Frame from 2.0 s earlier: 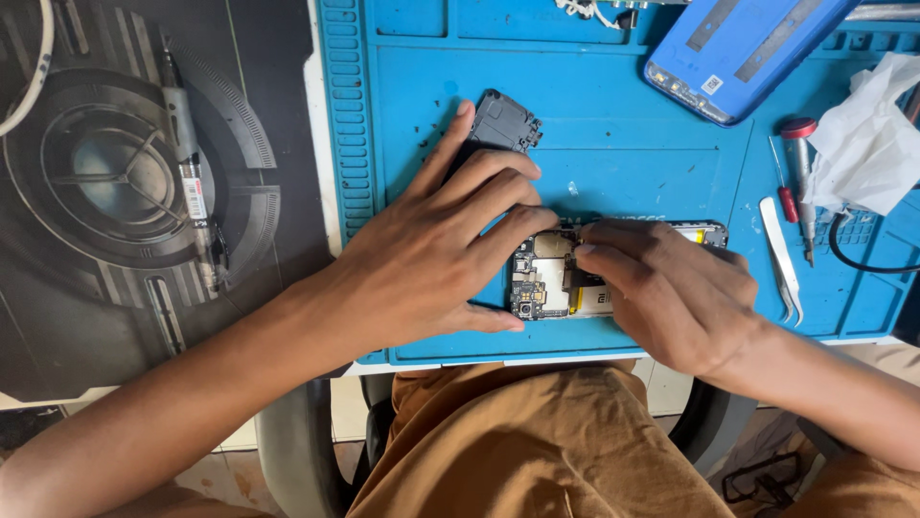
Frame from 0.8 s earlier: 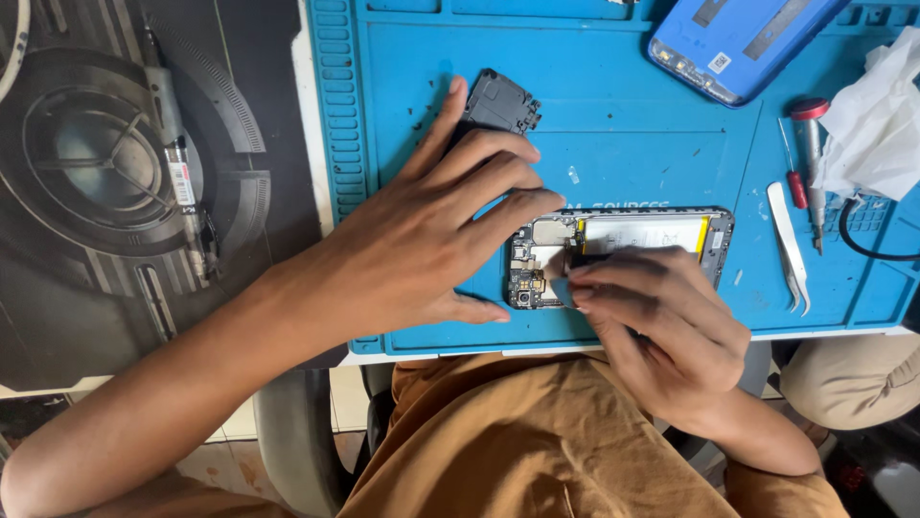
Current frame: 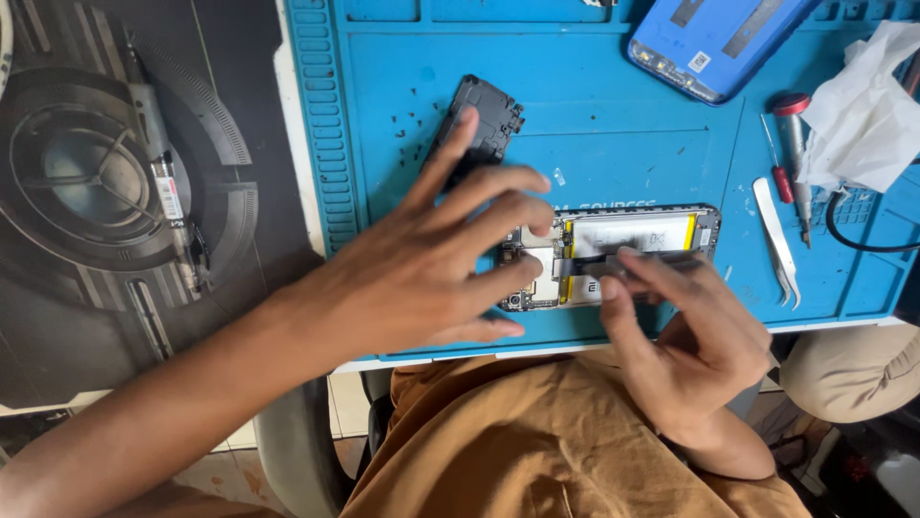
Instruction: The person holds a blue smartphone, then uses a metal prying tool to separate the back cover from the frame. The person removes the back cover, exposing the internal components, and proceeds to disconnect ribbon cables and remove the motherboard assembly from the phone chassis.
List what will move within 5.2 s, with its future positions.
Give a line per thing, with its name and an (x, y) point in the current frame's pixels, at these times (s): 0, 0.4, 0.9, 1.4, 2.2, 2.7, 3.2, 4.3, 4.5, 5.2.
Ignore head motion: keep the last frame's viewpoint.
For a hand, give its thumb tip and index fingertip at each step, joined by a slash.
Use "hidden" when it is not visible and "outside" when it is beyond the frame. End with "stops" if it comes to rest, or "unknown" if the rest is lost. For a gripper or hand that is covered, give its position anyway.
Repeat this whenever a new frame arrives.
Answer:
phone motherboard: (535, 266) (535, 266) (535, 266) (535, 266) (535, 266) (535, 266) (534, 263) (528, 235) (527, 231) (513, 219)
metal prying pick: (602, 268) (603, 265) (605, 286) (570, 283) (574, 282) (576, 283) (577, 286) (592, 288) (591, 291) (621, 290)
left hand: (511, 337)/(520, 272) (520, 332)/(542, 269) (519, 339)/(549, 263) (516, 340)/(560, 254) (522, 336)/(562, 194) (515, 334)/(546, 215) (518, 330)/(549, 219) (512, 198)/(541, 141) (508, 192)/(534, 130) (500, 174)/(523, 107)
right hand: (609, 276)/(634, 249) (620, 275)/(643, 252) (611, 287)/(637, 271) (570, 289)/(596, 271) (582, 286)/(602, 267) (589, 283)/(608, 264) (583, 288)/(603, 267) (606, 288)/(620, 267) (608, 292)/(623, 271) (642, 285)/(651, 262)

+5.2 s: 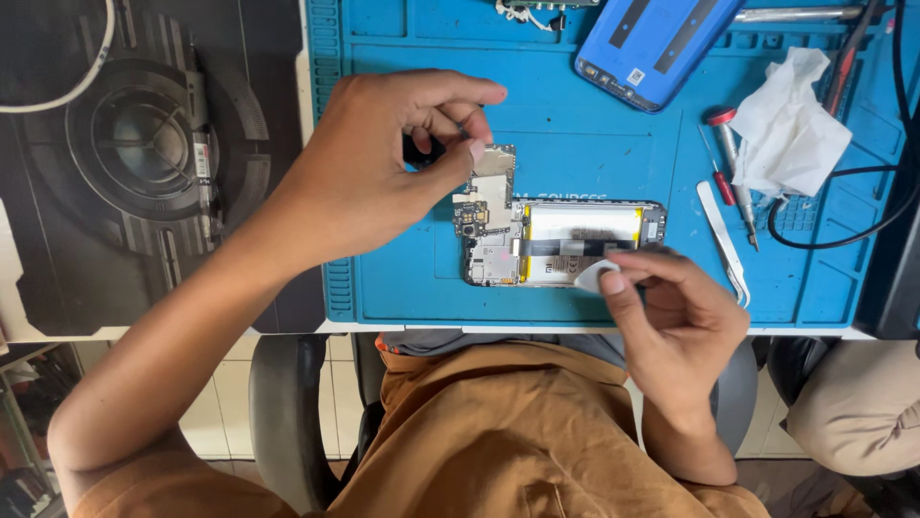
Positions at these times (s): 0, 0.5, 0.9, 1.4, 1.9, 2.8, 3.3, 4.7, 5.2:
opened smartphone chassis with battery: (563, 242) (563, 242) (563, 242) (570, 243) (584, 232) (583, 228) (590, 226) stops
phone motherboard: (484, 191) (368, 164) (376, 164) stops
metal prying pick: (594, 278) (672, 193) (604, 162) (504, 252) (520, 248) (512, 246) (509, 245) hidden hidden
left hand: (475, 153)/(494, 98) (360, 123)/(378, 87) (447, 196)/(421, 93) (481, 294)/(505, 159) (488, 278)/(536, 159) (495, 283)/(534, 159) (493, 295)/(538, 165) stops
right hand: (613, 273)/(621, 252) (690, 192)/(702, 178) (615, 174)/(617, 154) (527, 267)/(518, 247) (533, 264)/(533, 244) (541, 273)/(521, 244) (545, 269)/(520, 241) (538, 283)/(510, 245) (538, 283)/(511, 242)

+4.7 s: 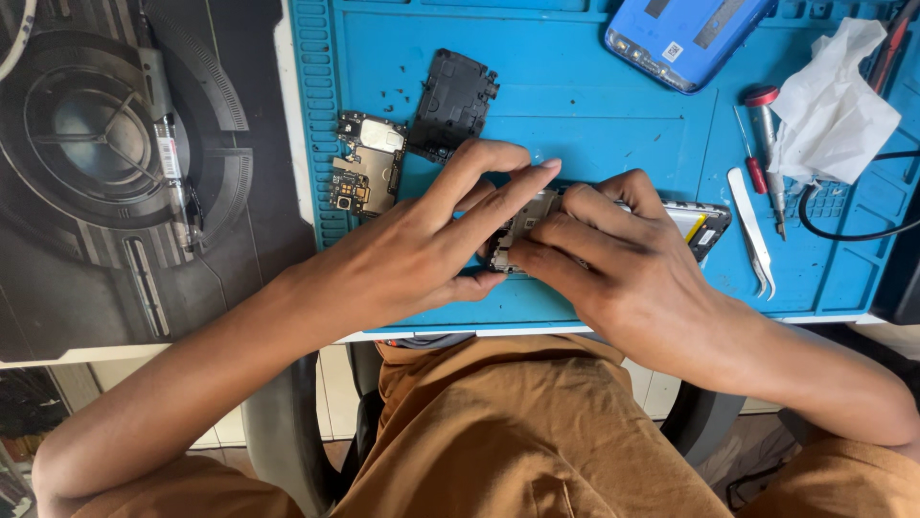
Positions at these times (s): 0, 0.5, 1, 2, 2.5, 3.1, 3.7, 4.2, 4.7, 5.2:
opened smartphone chassis with battery: (605, 235) (606, 234) (607, 236) (609, 237) (611, 237) (615, 241) (628, 268) (642, 292) (641, 296) (629, 248)
left hand: (499, 299)/(551, 175) (497, 299)/(550, 172) (500, 297)/(551, 175) (502, 304)/(551, 179) (502, 302)/(553, 179) (507, 287)/(550, 186) (525, 281)/(575, 252) (541, 315)/(586, 294) (532, 317)/(580, 297) (504, 257)/(566, 217)
right hand: (545, 288)/(516, 250) (545, 289)/(518, 247) (546, 291)/(518, 250) (545, 287)/(517, 247) (547, 287)/(514, 251) (551, 300)/(531, 254) (596, 323)/(605, 307) (574, 345)/(571, 329) (592, 337)/(570, 319) (584, 294)/(544, 263)

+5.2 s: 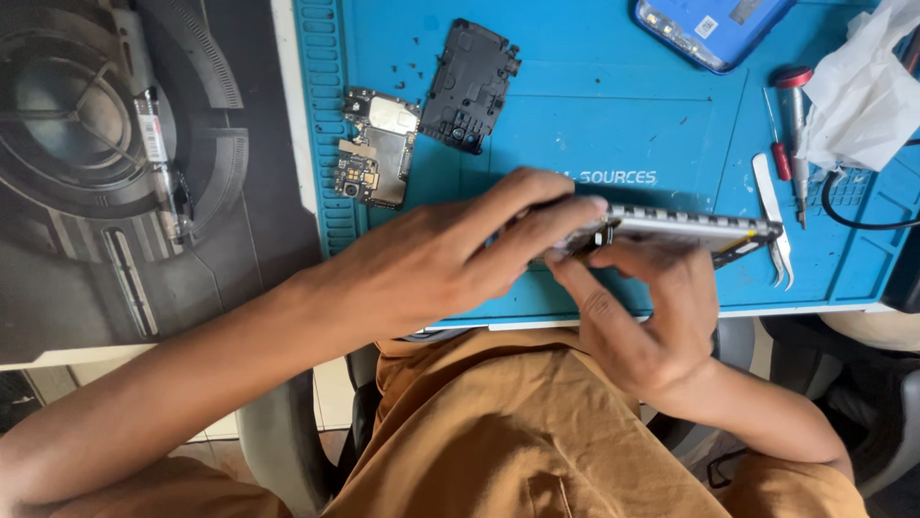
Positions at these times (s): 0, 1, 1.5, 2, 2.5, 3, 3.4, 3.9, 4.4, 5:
opened smartphone chassis with battery: (644, 233) (630, 213) stops
left hand: (513, 242)/(584, 200) (523, 275)/(568, 158) (520, 274)/(564, 157) (523, 274)/(560, 160) (523, 273)/(565, 158) (522, 274)/(565, 160) (521, 276)/(565, 165) (525, 276)/(567, 164) (523, 275)/(572, 159) (523, 274)/(564, 161)
right hand: (594, 280)/(558, 248) (575, 247)/(570, 229) (568, 248)/(571, 234) (567, 245)/(569, 232) (567, 246)/(569, 233) (568, 247)/(569, 230) (572, 247)/(563, 225) (575, 245)/(556, 225) (568, 249)/(555, 229) (573, 249)/(549, 232)

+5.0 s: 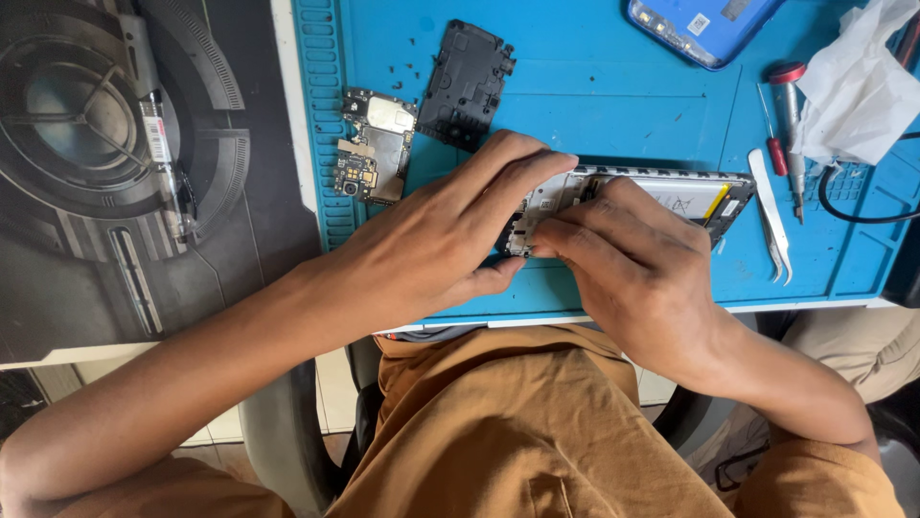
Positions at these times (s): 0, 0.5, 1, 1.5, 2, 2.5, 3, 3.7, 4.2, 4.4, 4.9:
opened smartphone chassis with battery: (625, 211) (613, 212) (628, 223) (646, 246) (877, 355) (800, 330) (762, 333) (761, 351) (754, 349) (756, 350) (766, 366)
metal prying pick: (530, 237) (597, 180) (677, 113) stops
curved metal tweezers: (770, 216) (770, 216) (770, 216) (895, 259) outside (743, 378) (707, 353) (710, 358) (665, 351) (676, 373) (671, 378)
left hand: (521, 274)/(557, 160) (522, 264)/(559, 161) (519, 272)/(565, 176) (551, 312)/(633, 185) (837, 441)/(862, 235) (696, 314)/(857, 206) (638, 319)/(859, 264) (655, 344)/(869, 299) (649, 343)/(872, 292) (661, 345)/(867, 293) (681, 366)/(885, 311)
right hand: (570, 247)/(545, 230) (713, 190)/(707, 181) (780, 215)/(818, 191) (889, 286)/(908, 278) outside (658, 346)/(727, 367) (631, 332)/(681, 343) (627, 332)/(682, 344) (642, 338)/(691, 332) (653, 329)/(697, 329) (653, 333)/(692, 327)

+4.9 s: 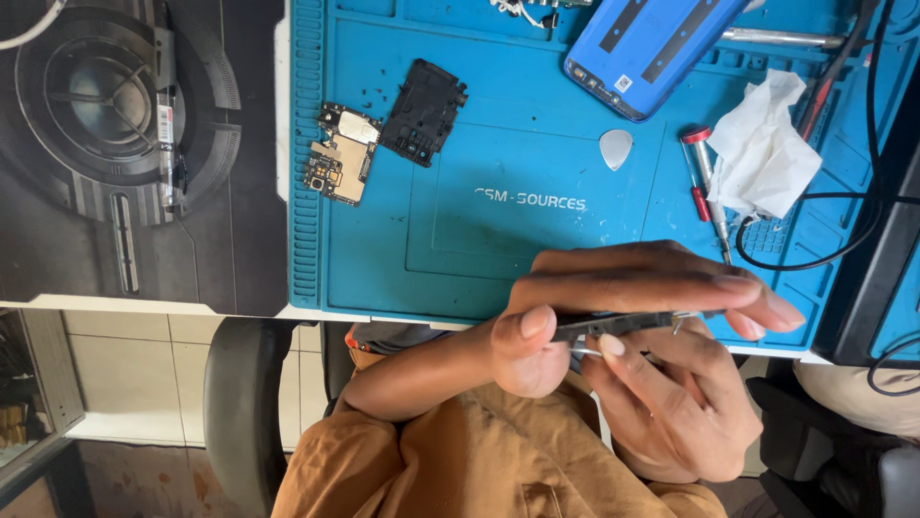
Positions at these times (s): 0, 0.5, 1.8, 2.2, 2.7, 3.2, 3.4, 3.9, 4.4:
opened smartphone chassis with battery: (625, 322) (627, 324) (626, 324) (593, 314) (593, 317) (597, 321) (597, 325) (603, 338) (602, 333)
curved metal tweezers: (595, 380) (595, 381) (599, 362) (619, 367) (617, 365) (616, 363) (617, 363) (599, 364) (598, 362)
left hand: (541, 304)/(737, 290) (538, 309)/(744, 294) (612, 318)/(705, 311) (508, 300)/(685, 291) (596, 324)/(732, 280) (640, 352)/(584, 334) (640, 348)/(579, 338) (643, 332)/(641, 310) (642, 293)/(636, 274)
right hand: (594, 348)/(619, 334) (583, 351)/(619, 338) (588, 356)/(615, 338) (562, 349)/(600, 341) stops

